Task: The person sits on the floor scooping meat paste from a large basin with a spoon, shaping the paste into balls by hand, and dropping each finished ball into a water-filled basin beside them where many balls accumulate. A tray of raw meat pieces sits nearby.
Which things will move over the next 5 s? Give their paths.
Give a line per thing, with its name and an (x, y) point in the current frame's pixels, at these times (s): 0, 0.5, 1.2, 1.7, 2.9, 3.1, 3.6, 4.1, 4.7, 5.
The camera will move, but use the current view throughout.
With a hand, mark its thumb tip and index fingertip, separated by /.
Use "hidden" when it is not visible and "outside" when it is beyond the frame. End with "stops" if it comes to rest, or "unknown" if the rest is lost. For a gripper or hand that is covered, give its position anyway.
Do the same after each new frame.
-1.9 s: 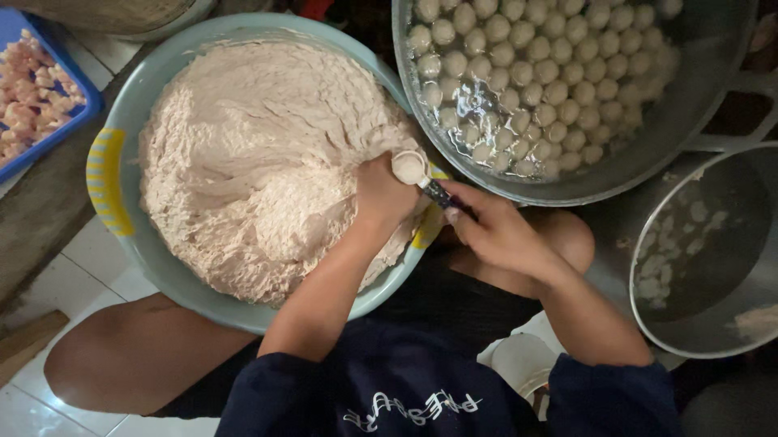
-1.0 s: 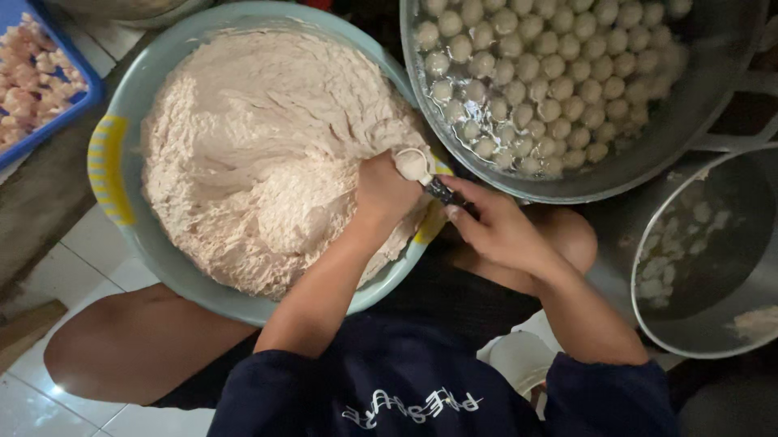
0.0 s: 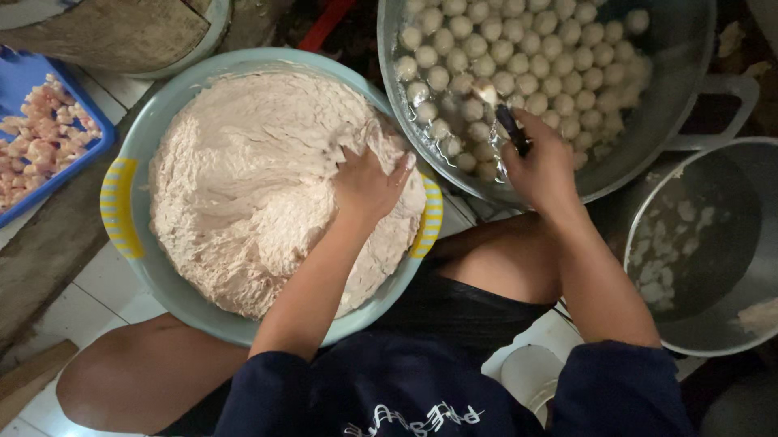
small scoop spoon with black handle: (502, 114) (438, 174) (476, 126) (431, 170) (497, 139) (487, 134) (425, 171) (469, 128) (426, 176) (425, 185)
left hand: (412, 162)/(373, 143) (413, 171)/(398, 154) (418, 166)/(402, 144) (414, 165)/(403, 154) (381, 111)/(357, 94) (396, 145)/(386, 137) (408, 165)/(395, 158) (409, 160)/(392, 147) (410, 167)/(400, 154) (377, 149)/(367, 163)
right hand: (505, 146)/(515, 111) (456, 199)/(451, 170) (482, 151)/(483, 119) (447, 197)/(438, 162) (511, 167)/(518, 138) (501, 161)/(501, 133) (443, 195)/(434, 161) (473, 154)/(475, 124) (447, 202)/(435, 165) (449, 206)/(431, 172)

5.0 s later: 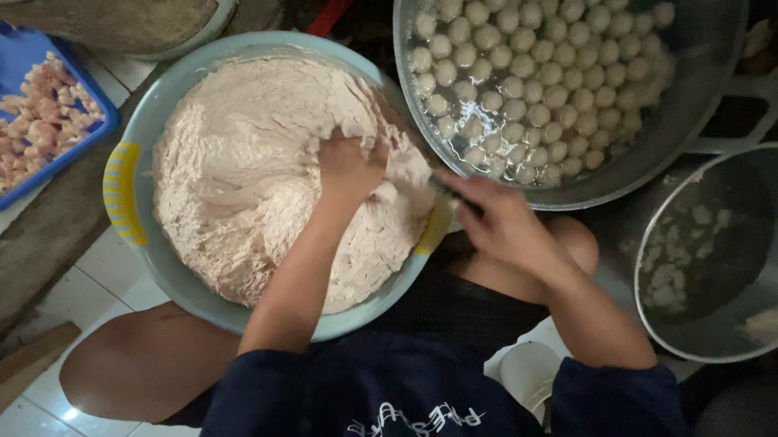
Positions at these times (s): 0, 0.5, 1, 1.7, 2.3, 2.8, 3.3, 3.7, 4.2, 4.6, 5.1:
small scoop spoon with black handle: (438, 186) (510, 129) (444, 181) (487, 149) (455, 174) (467, 172) (433, 202) (481, 123) (500, 122) (436, 168) (488, 128)
left hand: (388, 145)/(377, 159) (413, 157)/(404, 157) (424, 174)/(415, 158) (427, 164)/(419, 165) (426, 176)/(406, 156) (418, 178)/(408, 166) (400, 198)/(374, 197) (411, 192)/(369, 194) (412, 150)/(404, 154) (419, 155)/(405, 143) (422, 156)/(409, 141)
right hand: (462, 208)/(444, 173) (517, 163)/(522, 136) (463, 205)/(455, 168) (499, 178)/(499, 145) (475, 203)/(465, 169) (485, 193)/(482, 161) (454, 219)/(440, 193) (495, 153)/(501, 121) (505, 152)/(504, 130) (456, 192)/(445, 160) (500, 150)/(499, 117)

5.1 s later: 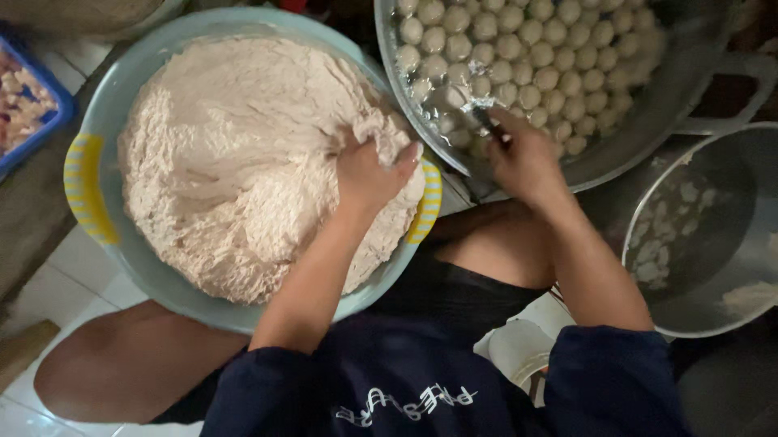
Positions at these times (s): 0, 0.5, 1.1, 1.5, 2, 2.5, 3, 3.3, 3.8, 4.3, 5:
small scoop spoon with black handle: (479, 115) (425, 178) (470, 121) (483, 120) (422, 180) (475, 138) (417, 192) (415, 199) (503, 124) (431, 172) (484, 120)
left hand: (411, 145)/(398, 130) (405, 163)/(395, 152) (390, 175)/(352, 172) (397, 157)/(389, 148) (401, 159)/(391, 148) (402, 157)/(390, 141) (398, 174)/(385, 160) (264, 104)/(195, 102) (377, 102)/(348, 89) (408, 162)/(397, 146) (405, 143)/(396, 135)
right hand: (491, 138)/(490, 103) (442, 200)/(433, 167) (478, 148)/(481, 118) (488, 150)/(490, 127) (444, 197)/(433, 174) (487, 161)/(484, 133) (437, 209)/(425, 185) (443, 207)/(423, 176) (507, 145)/(511, 127) (448, 197)/(441, 163) (488, 147)/(488, 124)

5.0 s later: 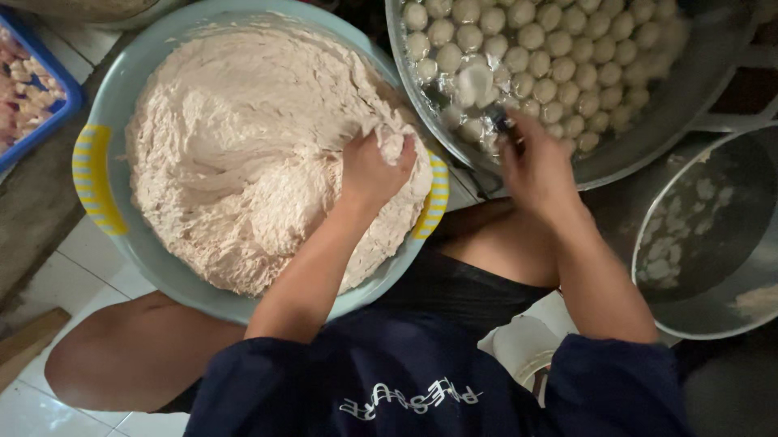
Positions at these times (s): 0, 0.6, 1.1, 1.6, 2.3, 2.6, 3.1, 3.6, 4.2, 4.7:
small scoop spoon with black handle: (495, 114) (444, 156) (493, 105) (435, 169) (439, 179) (435, 178) (488, 101) (454, 157) (467, 130) (516, 114)
left hand: (413, 137)/(404, 128) (414, 153)/(398, 136) (421, 143)/(407, 137) (413, 157)/(396, 144) (417, 169)/(407, 150) (409, 173)/(387, 160) (422, 164)/(377, 162) (416, 145)/(405, 134) (420, 146)/(401, 131) (347, 116)/(333, 130)
right hand: (498, 143)/(499, 118) (470, 180)/(455, 148) (499, 138)/(504, 109) (460, 194)/(448, 163) (461, 206)/(453, 173) (461, 200)/(448, 172) (501, 131)/(505, 99) (476, 180)/(474, 153) (477, 164)/(469, 125) (526, 137)/(528, 108)

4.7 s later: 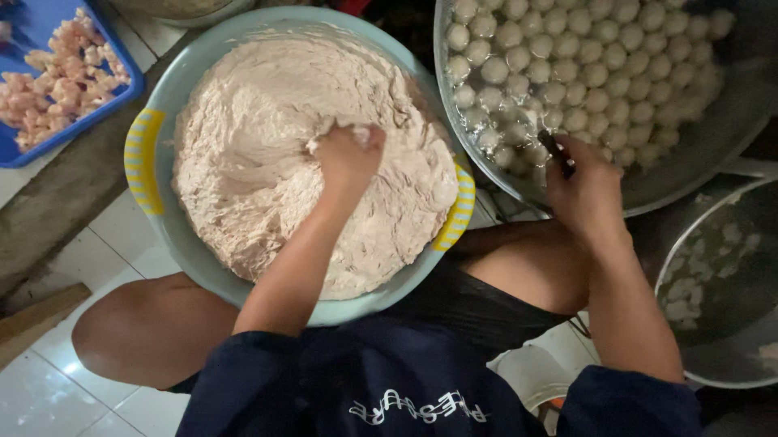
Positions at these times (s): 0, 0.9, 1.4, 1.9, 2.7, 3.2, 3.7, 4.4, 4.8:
small scoop spoon with black handle: (546, 138) (534, 132) (453, 196) (519, 140) (530, 139) (458, 183) (516, 130) (505, 209) (463, 226)
left hand: (380, 124)/(364, 138) (425, 148)/(416, 150) (436, 171)/(430, 162) (423, 181)/(408, 168) (430, 151)/(424, 147) (440, 164)/(435, 150) (435, 177)/(413, 147) (401, 234)/(390, 198) (385, 243)/(373, 206)
right hand: (553, 162)/(559, 133) (541, 160)/(544, 137) (470, 222)/(459, 188) (528, 162)/(537, 138) (534, 167)/(542, 143) (474, 206)/(467, 173) (527, 160)/(531, 123) (511, 208)/(508, 172) (467, 208)/(468, 138)

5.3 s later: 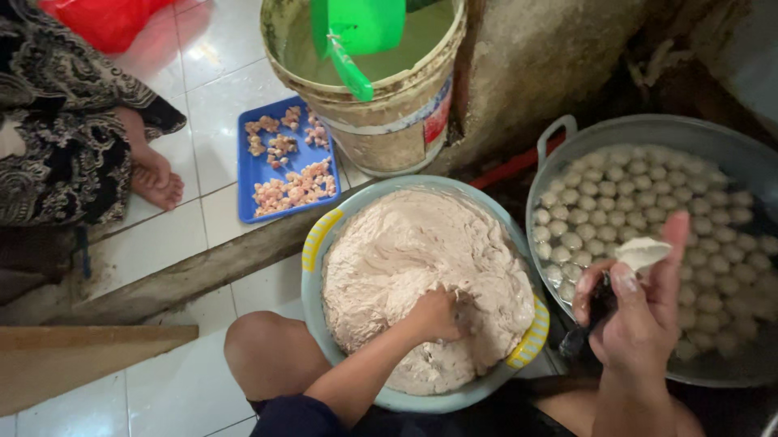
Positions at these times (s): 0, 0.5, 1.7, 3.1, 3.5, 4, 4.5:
small scoop spoon with black handle: (608, 282) (582, 285) (476, 375) (529, 294) (585, 277) (554, 294) (561, 286)
left hand: (475, 331)/(470, 299) (482, 327)/(478, 302) (432, 233)/(410, 224) (517, 286)/(515, 277) (504, 299)/(499, 275) (527, 284)/(512, 276) (521, 281)/(507, 271)
right hand: (624, 272)/(677, 223) (586, 265)/(600, 228) (476, 348)/(467, 368) (540, 315)/(534, 289) (595, 298)/(597, 276) (570, 316)/(568, 296) (571, 308)/(570, 290)

